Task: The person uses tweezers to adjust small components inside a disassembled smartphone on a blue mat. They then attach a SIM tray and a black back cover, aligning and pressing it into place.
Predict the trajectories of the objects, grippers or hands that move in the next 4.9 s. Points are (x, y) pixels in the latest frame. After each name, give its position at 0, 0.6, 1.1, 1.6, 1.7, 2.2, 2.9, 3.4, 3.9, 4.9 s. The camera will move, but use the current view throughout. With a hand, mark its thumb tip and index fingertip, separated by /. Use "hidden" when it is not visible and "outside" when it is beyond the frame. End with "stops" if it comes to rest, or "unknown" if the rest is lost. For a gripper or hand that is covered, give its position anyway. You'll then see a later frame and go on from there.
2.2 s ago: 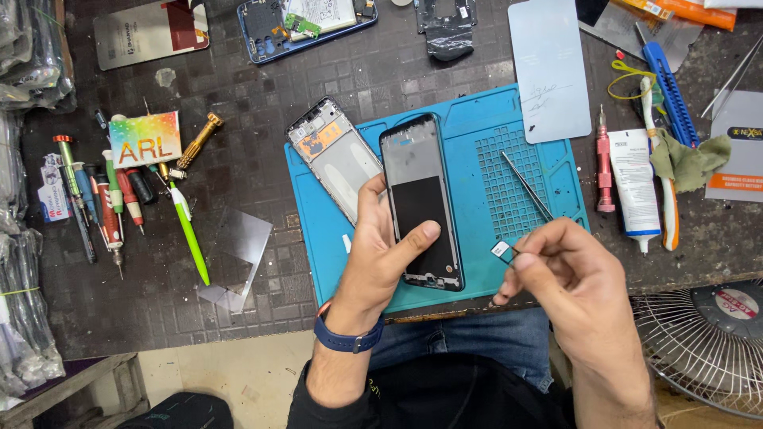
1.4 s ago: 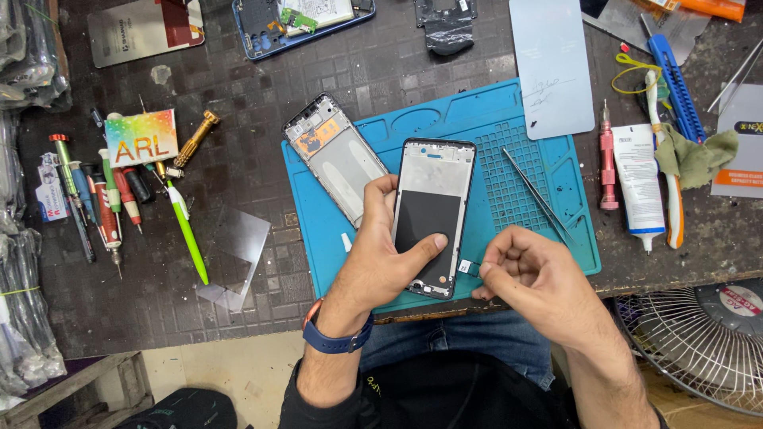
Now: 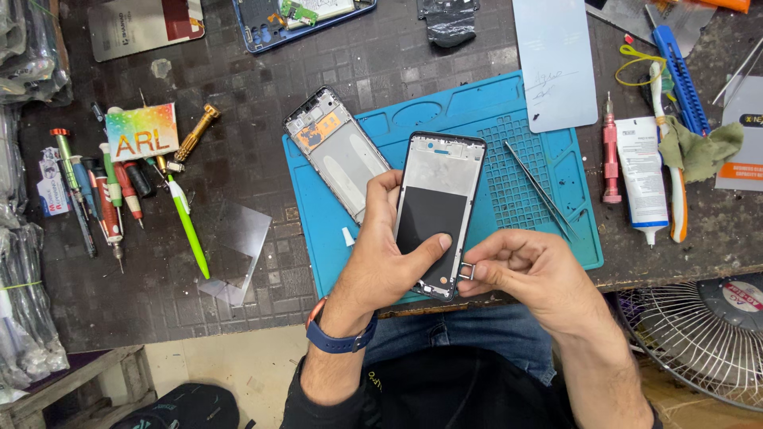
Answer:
opened teal smartphone body: (435, 214) (458, 238) (451, 283) (483, 225) (475, 223) (478, 246) (481, 254) (486, 256) (488, 259) (495, 290)
left hand: (444, 238)/(409, 174) (453, 259)/(458, 195) (447, 249)/(481, 241) (376, 210)/(478, 202) (429, 280)/(470, 205) (506, 262)/(487, 218) (508, 268)/(492, 224) (514, 274)/(498, 226) (514, 279)/(503, 227) (515, 324)/(502, 272)
right hand: (478, 267)/(472, 261) (484, 266)/(507, 218) (473, 283)/(446, 256) (493, 208)/(482, 188) (492, 206)/(482, 198) (506, 212)/(494, 223) (508, 222)/(494, 221) (512, 226)/(496, 212) (515, 231)/(500, 214) (537, 290)/(522, 258)

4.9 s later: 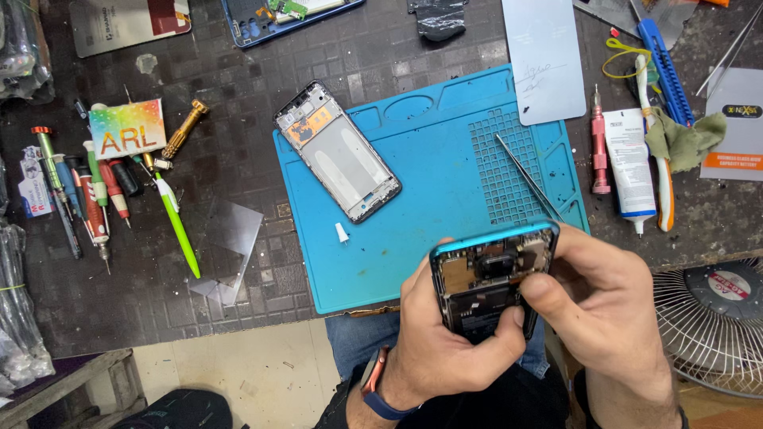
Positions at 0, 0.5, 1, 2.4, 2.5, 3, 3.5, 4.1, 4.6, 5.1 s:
opened teal smartphone body: (491, 284) (527, 328) (498, 317) (502, 343) (502, 343) (504, 343) (502, 338) (488, 307) (436, 238) (442, 242)
left hand: (513, 316)/(499, 265) (531, 338)/(503, 314) (515, 351)/(512, 262) (485, 373)/(527, 309) (486, 375)/(529, 309) (485, 376)/(527, 310) (493, 374)/(528, 303) (492, 316)/(497, 237) (450, 242)/(415, 197) (457, 256)/(418, 211)
right hand: (533, 283)/(517, 251) (536, 329)/(535, 315) (570, 285)/(594, 249) (539, 342)/(524, 334) (534, 349)/(526, 341) (537, 347)/(541, 334) (534, 343)/(536, 329) (518, 240)/(536, 255) (499, 325)/(500, 280) (514, 303)/(504, 272)

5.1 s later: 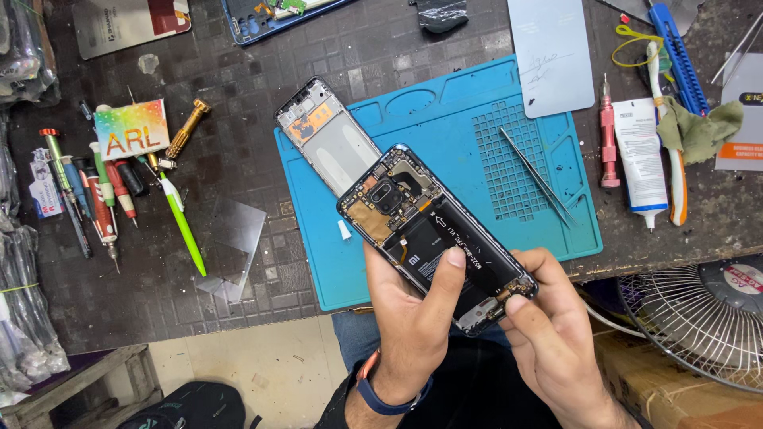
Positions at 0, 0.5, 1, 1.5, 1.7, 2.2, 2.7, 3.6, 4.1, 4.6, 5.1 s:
opened teal smartphone body: (436, 240) (447, 238) (435, 232) (461, 240) (472, 256) (472, 247) stops
black display panel with silver back and flex cable: (134, 23) (134, 23) (134, 23) (134, 23) (134, 23) (134, 23) (134, 23) (115, 21) (88, 13) outside outside
left hand: (454, 253)/(415, 208) (447, 269)/(419, 223) (433, 252)/(416, 221) (445, 233)/(440, 193) (459, 245)/(455, 197) (477, 245)/(447, 190) (497, 248)/(453, 182) (181, 17)/(165, 21) outside outside outside
right hand: (514, 300)/(505, 268) (537, 258)/(525, 229) (501, 264)/(499, 262) (538, 280)/(530, 268) (536, 280)/(527, 268) (577, 252)/(572, 243) (565, 239)/(564, 233) (567, 235)/(567, 229) (569, 235)/(569, 228) (570, 235)/(570, 228) (576, 234)/(576, 228)

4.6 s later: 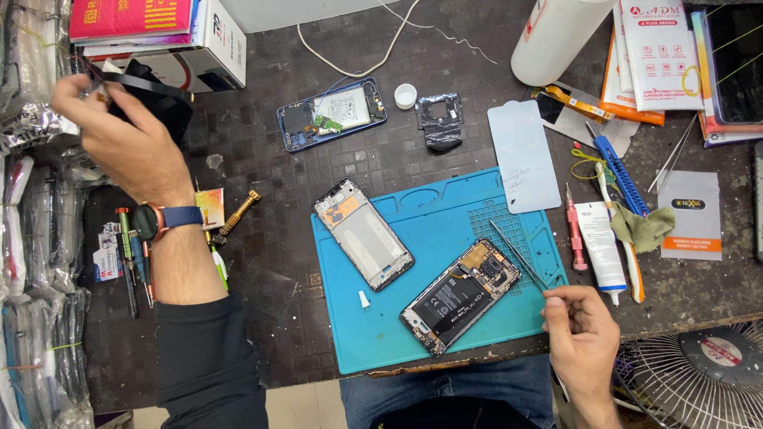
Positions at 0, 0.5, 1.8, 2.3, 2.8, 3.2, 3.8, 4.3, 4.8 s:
opened teal smartphone body: (460, 297) (460, 297) (460, 297) (460, 297) (484, 277) (482, 274) (472, 243) (442, 248) (455, 248)
black display panel with silver back and flex cable: (155, 110) (143, 103) (589, 346) (702, 357) (710, 365) (703, 347) (674, 342) (671, 338) (649, 356)
left hand: (115, 93)/(93, 79) (100, 89)/(49, 79) (487, 351)/(474, 306) (487, 326)/(461, 276) (482, 316)/(481, 257) (483, 306)/(490, 249) (452, 270)/(458, 227) (430, 238)/(437, 218) (446, 242)/(451, 218)
right hand: (549, 300)/(549, 293) (554, 298)/(554, 294) (623, 364)/(626, 321) (729, 344)/(705, 314) (736, 351)/(697, 316) (698, 332)/(680, 307) (703, 357)/(652, 310) (731, 361)/(663, 308) (642, 385)/(663, 331)

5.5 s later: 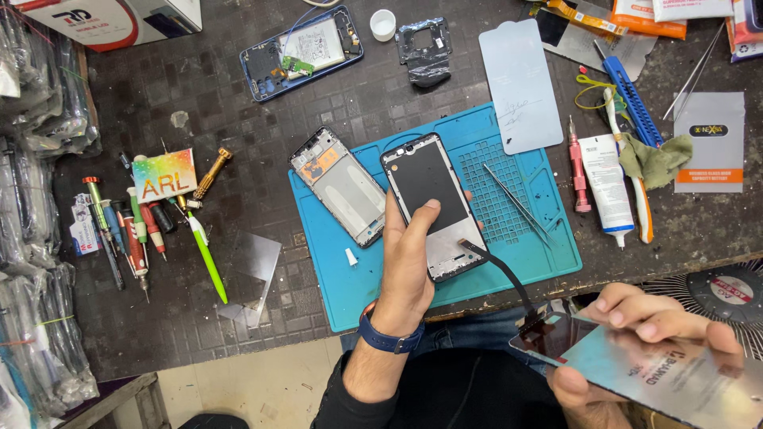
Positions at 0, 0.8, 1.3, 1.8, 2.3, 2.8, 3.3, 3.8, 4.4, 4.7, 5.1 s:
opened teal smartphone body: (434, 206) (437, 204) (441, 201) (442, 189) (445, 207) (449, 214) (442, 213) (438, 240) (421, 240) stops
black display panel with silver back and flex cable: (644, 363) (596, 365) (557, 267) (485, 234) (452, 205) (451, 202) (441, 212) (431, 246) hidden hidden hidden
left hand: (434, 203)/(430, 168) (439, 205)/(432, 168) (441, 209)/(433, 171) (437, 210)/(440, 173) (409, 204)/(443, 178) (427, 206)/(443, 176) (405, 200)/(439, 176) (394, 208)/(424, 184) (344, 213)/(418, 174) (345, 206)/(419, 172) (349, 204)/(425, 171)
right hand: (563, 368)/(703, 335) (526, 373)/(643, 313) (492, 308)/(588, 236) (438, 261)/(539, 188) (424, 243)/(509, 158) (428, 237)/(501, 157) (472, 248)/(488, 216) (460, 282)/(475, 266) (489, 325)/(520, 292) (489, 309)/(487, 289) (489, 305)/(500, 299)

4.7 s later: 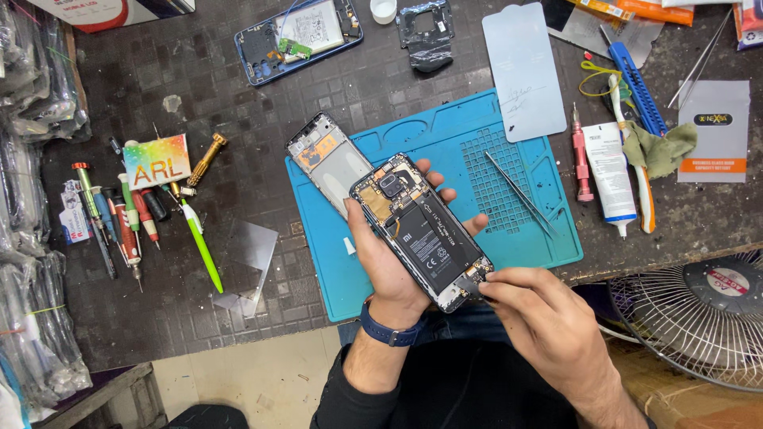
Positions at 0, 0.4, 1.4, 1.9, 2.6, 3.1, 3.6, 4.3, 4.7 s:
opened teal smartphone body: (422, 232) (425, 234) (440, 244) (447, 247) (455, 254) (454, 262) (460, 280) (466, 282) (470, 284)
left hand: (343, 200)/(420, 164) (348, 197)/(425, 163) (369, 194)/(466, 175) (374, 192)/(475, 177) (443, 249)/(434, 199) (457, 252)/(455, 215) (472, 277)/(470, 233) (476, 286)/(485, 251) (478, 292)/(486, 259)
right hand: (490, 303)/(489, 284) (491, 300)/(503, 294) (465, 302)/(483, 244) (472, 288)/(489, 242) (471, 286)/(490, 242) (463, 294)/(485, 251) (481, 263)/(488, 221) (476, 262)/(483, 225) (480, 267)/(486, 232)

